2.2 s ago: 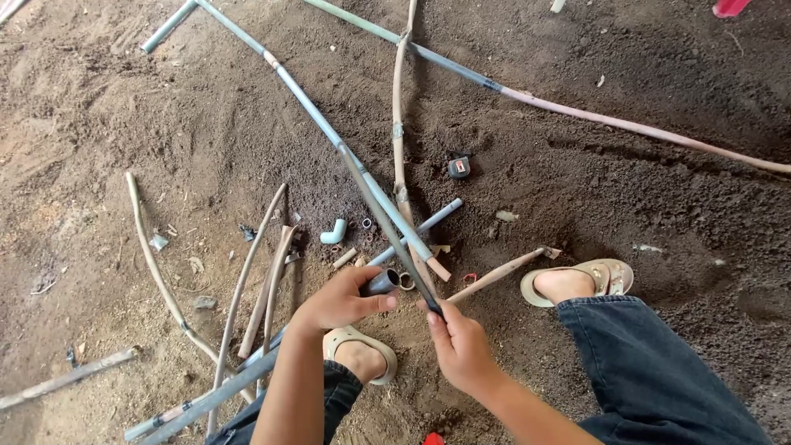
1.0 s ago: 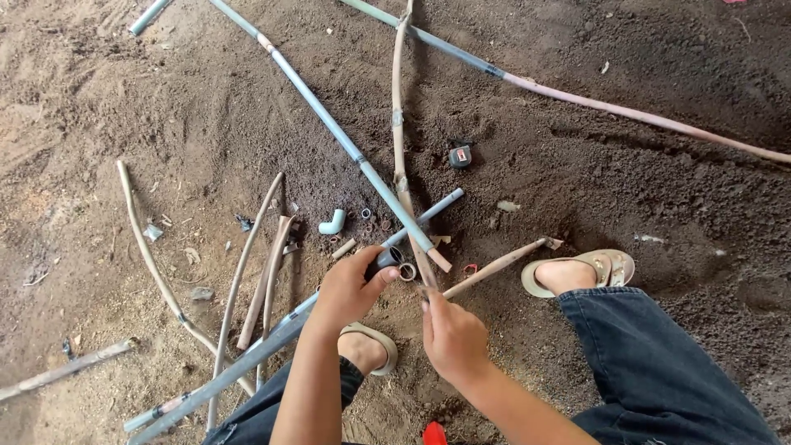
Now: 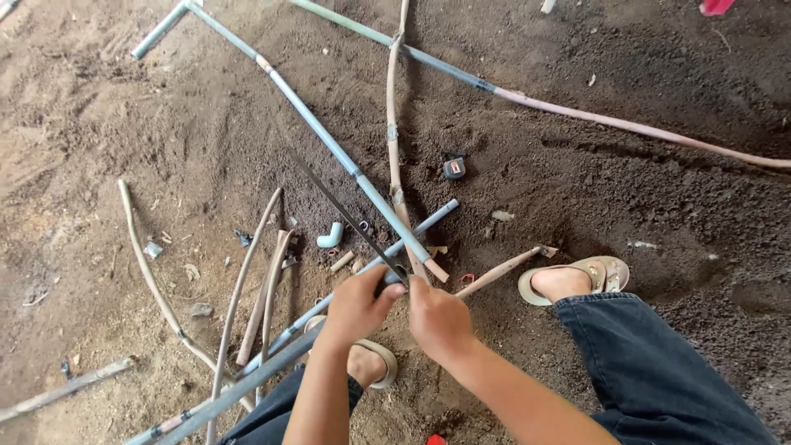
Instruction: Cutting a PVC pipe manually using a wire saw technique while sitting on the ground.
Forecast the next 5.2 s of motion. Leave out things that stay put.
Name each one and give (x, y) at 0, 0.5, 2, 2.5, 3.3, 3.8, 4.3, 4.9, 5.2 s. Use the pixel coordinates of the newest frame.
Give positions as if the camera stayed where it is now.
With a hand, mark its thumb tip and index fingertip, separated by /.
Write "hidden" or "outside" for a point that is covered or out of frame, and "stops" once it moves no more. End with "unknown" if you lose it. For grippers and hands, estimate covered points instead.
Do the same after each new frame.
gray PVC pipe with dark end: (274, 365) (279, 360) (256, 374) (270, 379) (268, 368) (273, 372) (272, 368) (273, 360) (272, 370)
metal saw blade with black handle: (351, 220) (361, 218) (370, 259) (346, 230) (382, 246) (382, 238) (376, 241) (414, 272) (433, 224)
left hand: (406, 288)/(394, 278) (407, 289)/(393, 286) (396, 301)/(373, 280) (410, 302)/(395, 291) (410, 292)/(387, 273) (401, 283)/(387, 263) (399, 275)/(381, 260) (398, 271)/(374, 256) (409, 288)/(384, 272)
right hand: (417, 289)/(413, 281) (421, 293)/(424, 281) (432, 324)/(431, 307) (420, 290)/(415, 280) (439, 316)/(438, 292) (435, 311)/(438, 301) (440, 308)/(441, 297) (461, 329)/(463, 319) (457, 314)/(446, 302)

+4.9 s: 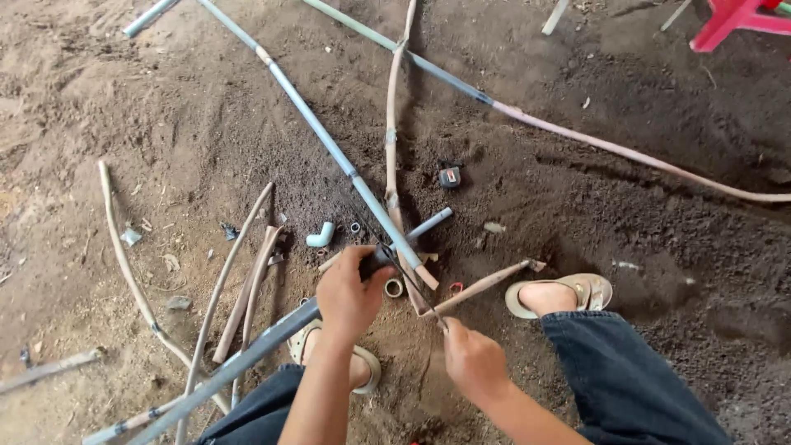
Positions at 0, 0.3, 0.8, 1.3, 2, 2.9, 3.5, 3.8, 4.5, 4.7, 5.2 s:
gray PVC pipe with dark end: (261, 349) (259, 359) (264, 357) (264, 360) (258, 364) (251, 362) (249, 365) (242, 367) (281, 365) (262, 347) (285, 375)
metal saw blade with black handle: (405, 269) (430, 223) (413, 195) (409, 190) (419, 189) (390, 245) (385, 237) (396, 267) (393, 222) (394, 256) (405, 243)
left hand: (392, 267)/(369, 251) (403, 284)/(379, 267) (406, 290)/(379, 273) (408, 308)/(389, 280) (392, 317)/(380, 289) (398, 294)/(384, 278) (395, 289)/(383, 271) (382, 271)/(367, 263) (416, 291)/(407, 284) (388, 270)/(378, 263) (415, 299)/(411, 292)
right hand: (448, 328)/(451, 319) (447, 313)/(437, 300) (412, 269)/(404, 272) (415, 266)/(407, 269) (419, 276)/(411, 274) (424, 321)/(422, 306) (426, 311)/(429, 296) (438, 334)/(440, 324) (435, 289)/(438, 292) (442, 330)/(443, 321) (443, 309)/(445, 297)

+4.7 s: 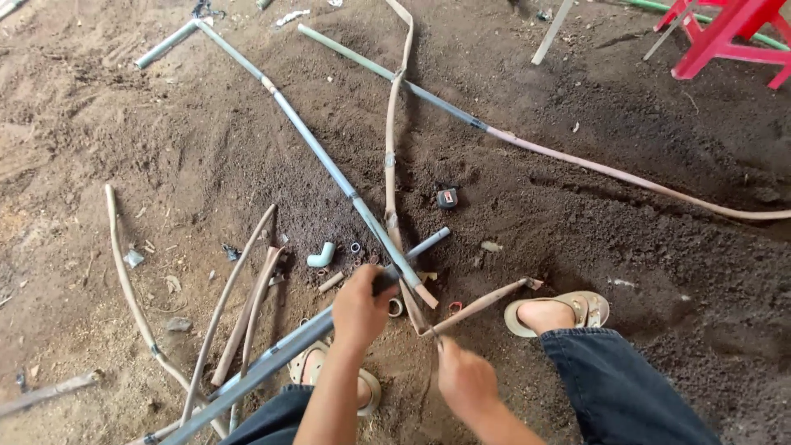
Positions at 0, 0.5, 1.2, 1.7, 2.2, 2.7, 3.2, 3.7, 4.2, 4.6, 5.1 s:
gray PVC pipe with dark end: (269, 361) (291, 390) (275, 364) (291, 384) (279, 380) (257, 370) (264, 370) (250, 369) (248, 370) (248, 372) (275, 383)
metal saw blade with black handle: (398, 274) (408, 261) (405, 289) (400, 257) (391, 256) (397, 283) (393, 282) (384, 282) (384, 283) (391, 292) (380, 267)
left hand: (393, 286)/(382, 280) (418, 315)/(415, 309) (394, 294)/(383, 282) (414, 324)/(405, 308) (409, 312)/(399, 291) (386, 295)/(380, 279) (388, 295)/(376, 278) (372, 288)/(360, 270) (363, 285)/(358, 267) (363, 285)/(365, 274) (397, 307)/(403, 303)
right hand: (444, 347)/(446, 338) (446, 326)/(448, 315) (445, 362)/(446, 352) (438, 331)/(441, 328) (429, 317)/(434, 314) (432, 343)/(435, 336) (422, 341)/(421, 325) (435, 348)/(434, 331) (442, 332)/(442, 323) (447, 339)/(442, 327) (431, 315)/(429, 301)

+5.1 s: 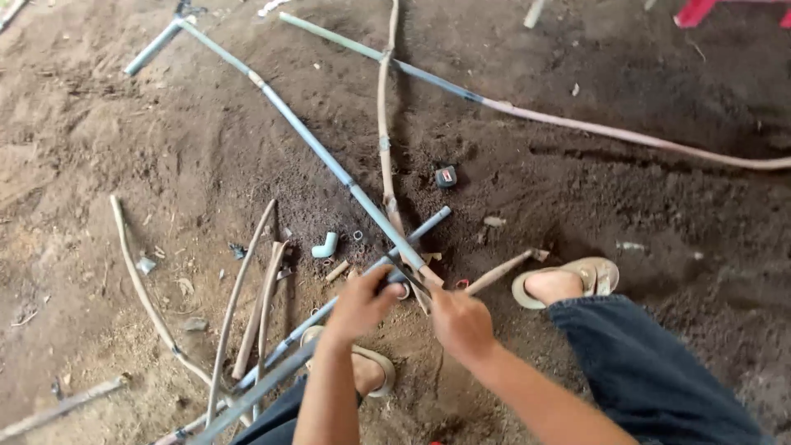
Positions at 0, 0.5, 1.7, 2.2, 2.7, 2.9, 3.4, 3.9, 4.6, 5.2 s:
metal saw blade with black handle: (377, 247) (404, 283) (465, 326) (463, 327) (467, 334) (473, 337) (473, 338) (442, 288) (404, 201) (439, 205)
left hand: (397, 287)/(402, 282) (381, 285)/(386, 275) (383, 284)/(390, 272) (383, 282)/(383, 292) (388, 279)/(386, 296) (383, 278)/(391, 288) (384, 279)/(394, 274) (393, 286)/(388, 286) (385, 280)/(402, 286) (393, 310)/(394, 288)
right hand: (434, 291)/(430, 277) (458, 308)/(457, 296) (537, 372)/(525, 342) (537, 373)/(523, 345) (540, 383)/(529, 360) (550, 385)/(541, 363) (532, 396)/(518, 375) (473, 353)/(459, 339) (402, 291)/(399, 288) (425, 263)/(425, 277)

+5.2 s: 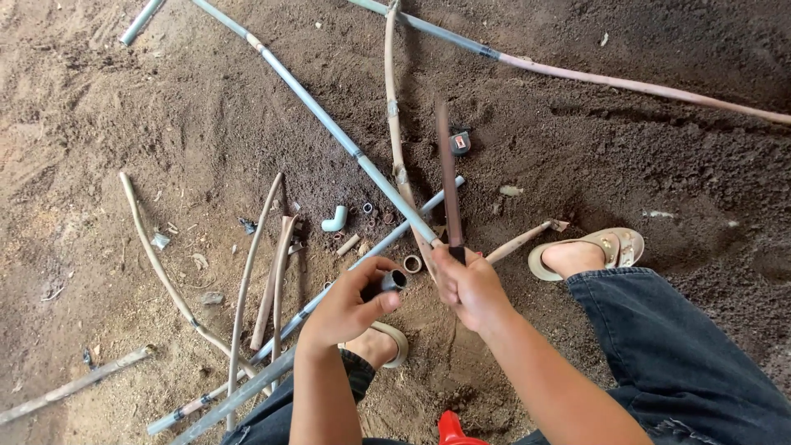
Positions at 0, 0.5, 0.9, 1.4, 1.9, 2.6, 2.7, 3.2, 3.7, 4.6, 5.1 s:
gray PVC pipe with dark end: (282, 366) (276, 357) (277, 360) (277, 366) (278, 361) (307, 377) (302, 377) (282, 387) (267, 386) stops
metal saw blade with black handle: (449, 180) (406, 204) (399, 215) (402, 220) (412, 222) (476, 231) (479, 228) (470, 241) (420, 249) (401, 267) (404, 277)
left hand: (403, 297)/(403, 273) (388, 278)/(396, 260) (387, 277)/(404, 262) (401, 298)/(410, 268) (404, 283)/(404, 260) (462, 299)/(464, 291) (474, 308)/(475, 301) (429, 290)/(431, 290) (404, 294)/(404, 293) stops
right hand: (436, 244)/(436, 259) (430, 285)/(415, 298) (428, 308)/(409, 309) (429, 313)/(410, 317) (437, 313)/(418, 316) (483, 314)/(464, 314) (487, 314)/(467, 317) (482, 317)/(465, 318) (444, 318)/(432, 317) (430, 322)/(429, 338) (442, 318)/(427, 329)

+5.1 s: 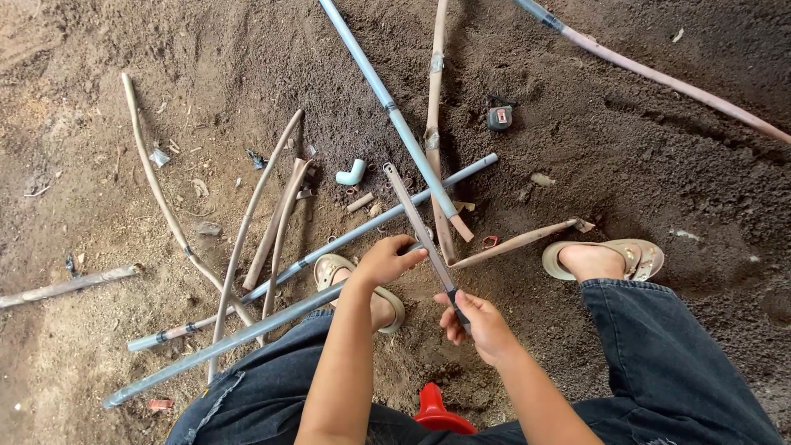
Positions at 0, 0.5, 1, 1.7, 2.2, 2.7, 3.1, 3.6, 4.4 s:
metal saw blade with black handle: (424, 241) (423, 234) (423, 234) (424, 238) (438, 262) (448, 253) (447, 246) (443, 245) (426, 225)
left hand: (421, 256)/(417, 253) (424, 254)/(418, 253) (422, 247)/(419, 258) (416, 237)/(419, 255) (396, 225)/(400, 221) (395, 227)/(400, 231) (402, 236)/(401, 235) (397, 227)/(403, 233) (420, 252)/(419, 246)
right hand: (457, 289)/(437, 297) (456, 295)/(440, 298) (457, 295)/(441, 298) (457, 302)/(439, 302) (481, 326)/(464, 330) (488, 320)/(472, 326) (480, 316)/(463, 316) (472, 313)/(456, 312) (452, 301)/(453, 296)

